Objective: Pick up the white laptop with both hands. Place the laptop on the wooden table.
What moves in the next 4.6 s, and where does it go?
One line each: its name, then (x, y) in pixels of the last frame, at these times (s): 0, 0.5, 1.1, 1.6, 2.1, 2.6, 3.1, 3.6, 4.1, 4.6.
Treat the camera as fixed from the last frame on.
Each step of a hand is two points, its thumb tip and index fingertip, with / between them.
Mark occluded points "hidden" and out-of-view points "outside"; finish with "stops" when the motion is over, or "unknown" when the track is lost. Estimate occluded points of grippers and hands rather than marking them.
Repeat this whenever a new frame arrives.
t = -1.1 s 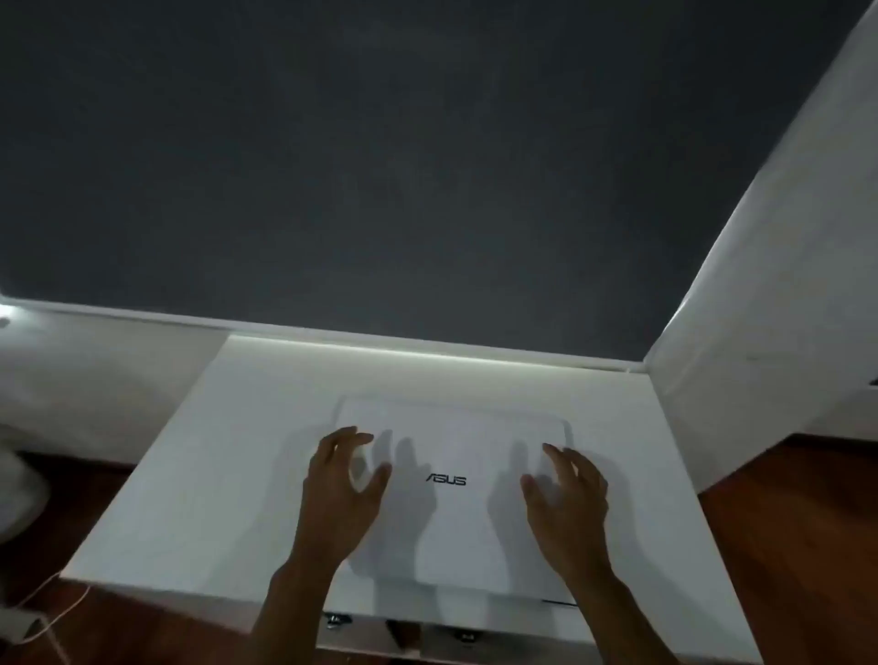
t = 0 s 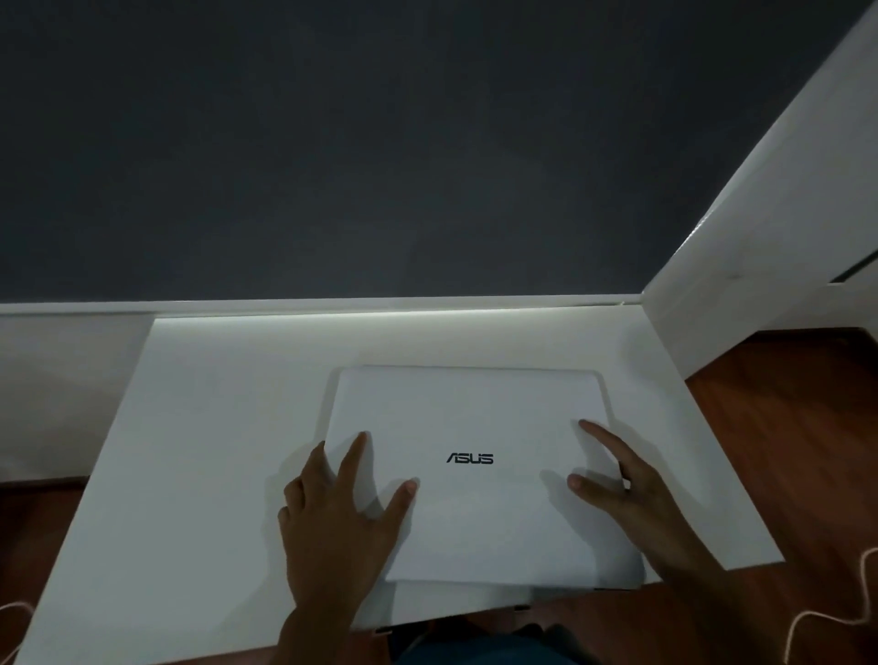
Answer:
white ASUS laptop: (471, 469) (508, 494) (828, 595) outside outside outside outside outside outside outside
left hand: (411, 486)/(361, 436) (450, 474)/(389, 416) (729, 517)/(709, 438) outside outside outside outside outside outside outside
right hand: (570, 481)/(579, 420) (602, 511)/(622, 458) outside outside outside outside outside outside outside outside

